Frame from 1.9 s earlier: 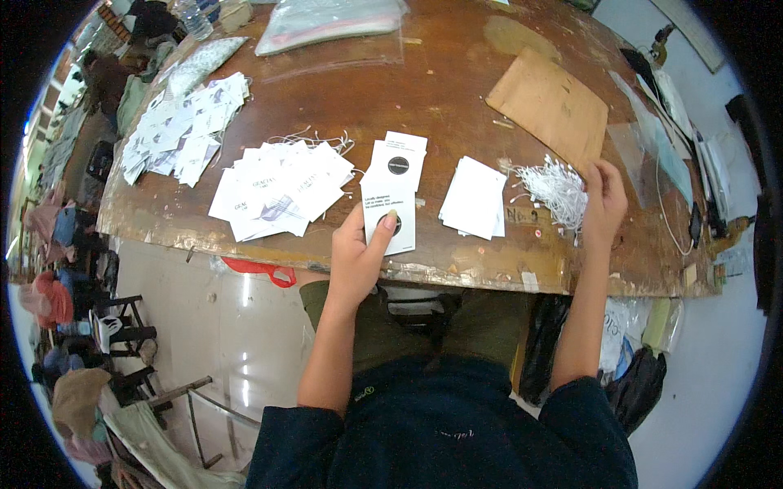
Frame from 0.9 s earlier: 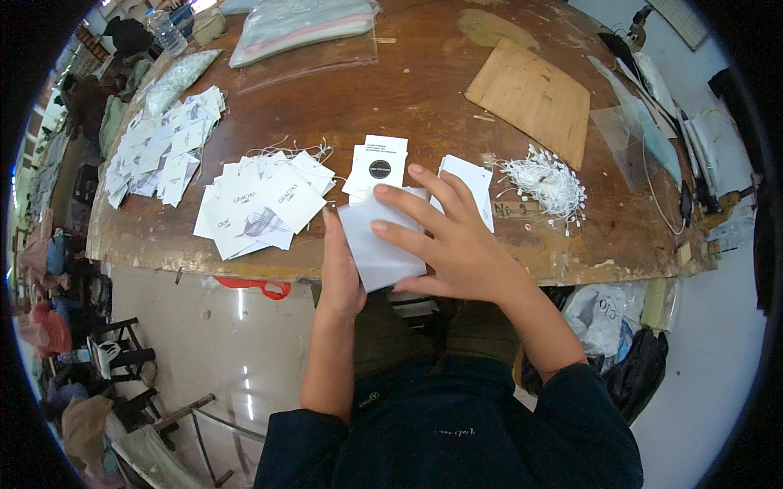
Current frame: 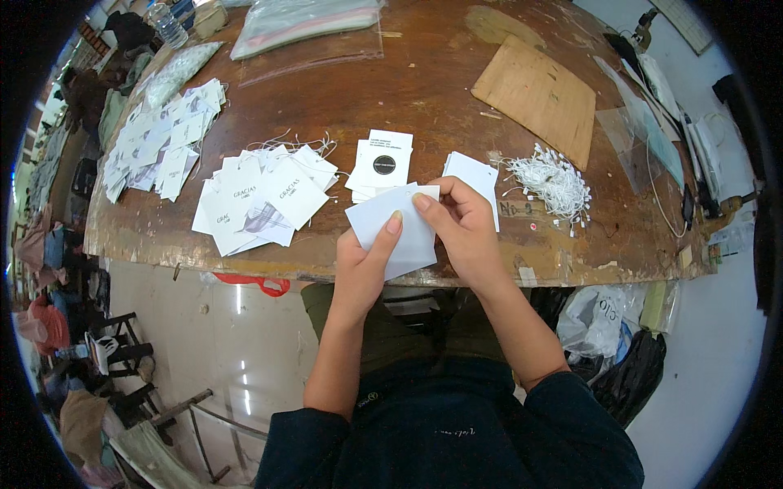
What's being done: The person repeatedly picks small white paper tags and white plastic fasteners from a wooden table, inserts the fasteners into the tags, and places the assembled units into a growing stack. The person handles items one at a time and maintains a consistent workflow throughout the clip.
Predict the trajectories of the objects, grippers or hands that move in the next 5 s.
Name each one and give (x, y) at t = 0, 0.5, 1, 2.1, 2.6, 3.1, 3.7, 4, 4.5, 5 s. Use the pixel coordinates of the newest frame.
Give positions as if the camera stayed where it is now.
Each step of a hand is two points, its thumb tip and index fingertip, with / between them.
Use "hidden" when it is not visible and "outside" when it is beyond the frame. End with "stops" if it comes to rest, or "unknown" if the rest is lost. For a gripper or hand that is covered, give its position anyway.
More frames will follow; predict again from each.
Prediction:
bundle of white string fasteners: (551, 183) (540, 174) (553, 183) (563, 177) (565, 191) (569, 193) (563, 175) (568, 180) stops
printed tag with black circle: (426, 196) (421, 224) (420, 220) hidden hidden hidden hidden (439, 232) (497, 283) (463, 278)
plain-backed white paper tag: (391, 231) (386, 234) (384, 237) (533, 228) (534, 226) (480, 212) (409, 242) (403, 242) (461, 285) (427, 283)
white string fastener: hidden hidden hidden hidden hidden hidden (580, 174) (613, 182) (457, 235) (462, 252)
left hand: (395, 216)/(402, 210) (386, 220)/(387, 210) (385, 223)/(385, 213) (539, 219)/(527, 175) (539, 219)/(528, 172) (492, 195)/(475, 146) (415, 230)/(404, 182) (413, 230)/(402, 185) (466, 280)/(474, 256) (443, 279)/(447, 261)
right hand: (417, 200)/(416, 204) (552, 173)/(557, 172) (587, 151)/(588, 151) (700, 132)/(692, 127) unknown

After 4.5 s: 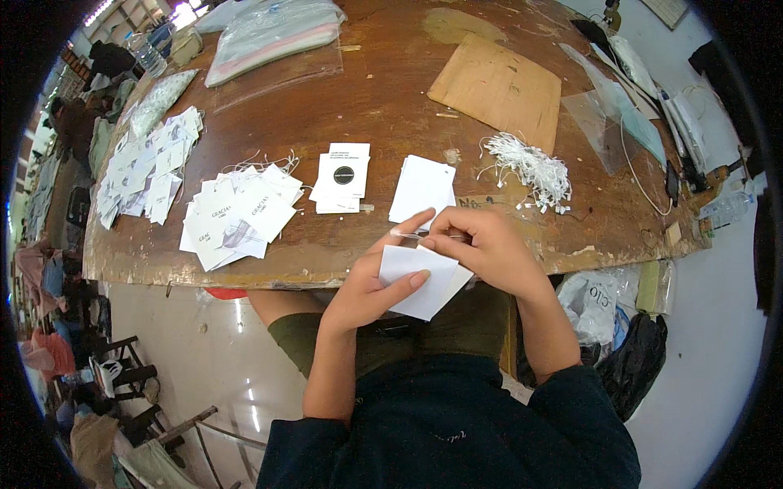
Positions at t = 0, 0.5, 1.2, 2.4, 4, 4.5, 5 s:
printed tag with black circle: (458, 278) (424, 276) hidden hidden hidden (268, 214) (268, 214)
plain-backed white paper tag: (418, 281) (387, 283) (377, 284) (362, 240) (296, 224) stops
printed tag with black circle: (343, 175) (343, 175) (343, 175) (343, 175) (345, 163) (346, 231) (347, 227)
plain-backed white paper tag: (422, 188) (422, 188) (422, 188) (422, 188) (422, 188) (421, 193) (395, 214)
white string fastener: (414, 235) (420, 250) (442, 240) (386, 214) hidden hidden hidden
left hand: (425, 277)/(433, 253) (402, 277)/(407, 260) (377, 281)/(382, 258) (366, 230)/(369, 226) (311, 225)/(295, 198) (340, 230)/(335, 199) (314, 222)/(339, 198)
right hand: (435, 237)/(441, 240) (420, 256)/(434, 256) (514, 219)/(513, 235) (390, 215)/(394, 213) (365, 202)/(363, 145) (429, 235)/(435, 180) (412, 267)/(408, 183)

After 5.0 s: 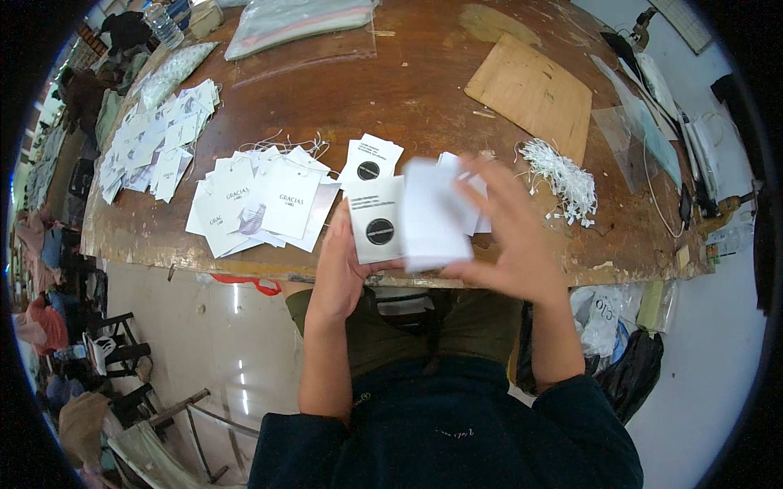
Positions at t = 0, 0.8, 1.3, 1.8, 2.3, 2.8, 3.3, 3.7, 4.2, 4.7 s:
bundle of white string fasteners: (562, 177) (562, 177) (562, 177) (537, 170) (535, 178) stops
printed tag with black circle: (378, 221) (438, 202) (446, 209) (451, 220) (438, 220) (491, 289) (469, 308) (461, 280) (449, 245) (426, 234)
plain-backed white paper tag: (437, 214) (395, 235) (406, 241) (415, 239) (402, 242) (448, 287) (426, 301) (434, 299) (408, 266) (389, 242)
white string fastener: hidden hidden hidden (559, 170) hidden hidden hidden hidden (509, 194) (415, 214)
left hand: (342, 213)/(368, 189) (386, 221)/(399, 213) (401, 226)/(404, 219) (407, 225)/(407, 215) (399, 230)/(400, 217) (442, 273)/(452, 238) (425, 294)/(437, 269) (432, 293)/(438, 264) (410, 253)/(411, 223) (391, 234)/(384, 215)
right hand: (445, 271)/(453, 182) (430, 211)/(427, 218) (446, 220)/(445, 209) (558, 174)/(560, 177) (607, 144)/(592, 149) (471, 237)/(455, 241) (458, 243)/(430, 236) (435, 261)/(440, 263) (564, 167)/(562, 178) (421, 223)/(425, 221)

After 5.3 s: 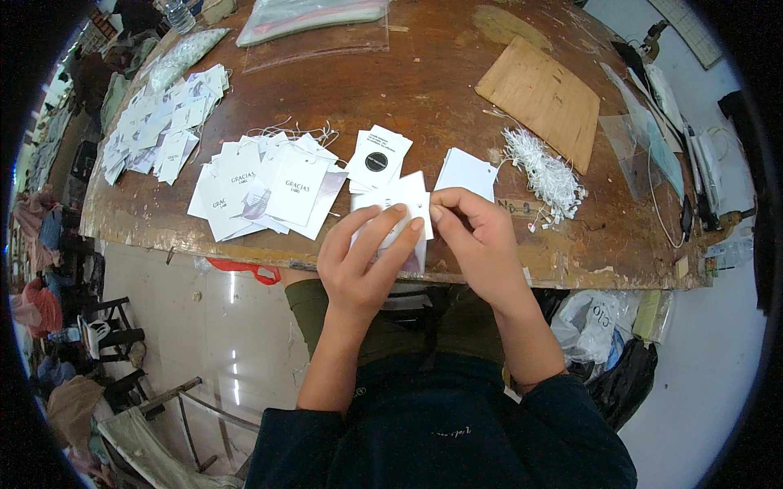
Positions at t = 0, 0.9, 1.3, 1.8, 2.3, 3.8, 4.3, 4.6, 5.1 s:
printed tag with black circle: (404, 210) (271, 169) (248, 177) stops
plain-backed white paper tag: (414, 253) (299, 178) (279, 186) stops
printed tag with black circle: (378, 158) (375, 159) (362, 217) (354, 212) (355, 201) (447, 187) (447, 187) (433, 205) (429, 206)
plain-backed white paper tag: (467, 174) (467, 174) (467, 174) (460, 187) (470, 171) (405, 222) (406, 224) (400, 221) (394, 226)
left hand: (405, 241)/(416, 220) (310, 189)/(300, 169) (355, 205)/(368, 192) (344, 199)/(354, 185) (341, 191)/(346, 170) (396, 205)/(407, 200) (408, 211)/(412, 204) (398, 208)/(401, 205) (392, 212)/(395, 207)
right hand: (430, 209)/(424, 212) (378, 196)/(394, 151) (405, 264)/(383, 195) (460, 226)/(475, 171) (472, 213)/(482, 155) (438, 189)/(436, 188) (436, 193)/(435, 185) (545, 172)/(552, 161) (576, 154)/(573, 154)

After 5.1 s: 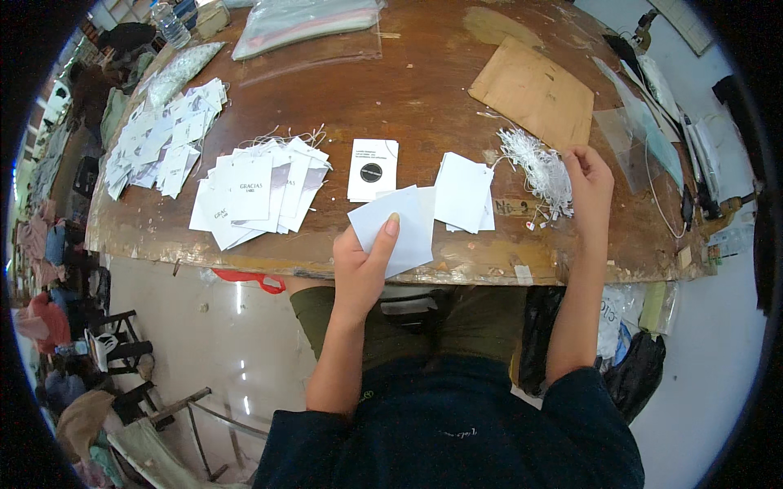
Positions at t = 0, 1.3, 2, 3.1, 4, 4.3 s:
printed tag with black circle: (427, 210) hidden (403, 191) (272, 180) (262, 191) (262, 191)
plain-backed white paper tag: (391, 231) (377, 233) (379, 234) (303, 177) (301, 197) (301, 197)
printed tag with black circle: (373, 169) (373, 169) (373, 169) (373, 169) (354, 198) (309, 203)
white string fastener: (564, 154) (471, 199) (398, 212) hidden hidden hidden
left hand: (391, 218)/(394, 212) (365, 218)/(365, 197) (381, 228)/(374, 212) (295, 189)/(278, 163) (336, 204)/(337, 178) (308, 203)/(309, 191)
right hand: (571, 150)/(568, 151) (519, 188)/(522, 206) (407, 210)/(411, 206) (422, 166)/(434, 138) (383, 241)/(370, 181) (457, 215)/(466, 166)

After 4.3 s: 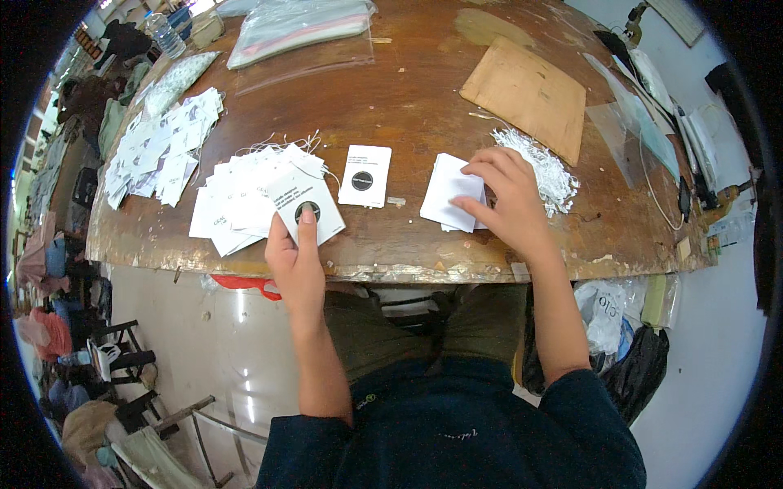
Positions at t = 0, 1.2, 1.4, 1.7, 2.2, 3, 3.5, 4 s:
bundle of white string fasteners: (546, 171) (546, 171) (546, 171) (546, 171) (546, 171) (546, 171) (546, 171) (525, 164)
printed tag with black circle: (305, 207) (346, 218) (371, 209) (410, 197) (413, 218) (421, 221) (434, 229) (423, 219)
plain-backed white paper tag: (450, 192) (422, 198) (383, 231) (375, 230) (371, 228) (376, 230) (387, 239) (385, 229)
left hand: (305, 207)/(306, 196) (345, 221)/(340, 195) (349, 220)/(367, 198) (364, 222)/(376, 207) (356, 218)/(367, 205) (360, 224)/(372, 209) (386, 226)/(391, 212) (383, 217)/(389, 211)
right hand: (451, 215)/(459, 166) (441, 246)/(441, 181) (411, 275)/(392, 213) (396, 238)/(398, 179) (415, 193)/(405, 195) (435, 223)/(437, 205) (419, 214)/(419, 212) (547, 164)/(551, 166)

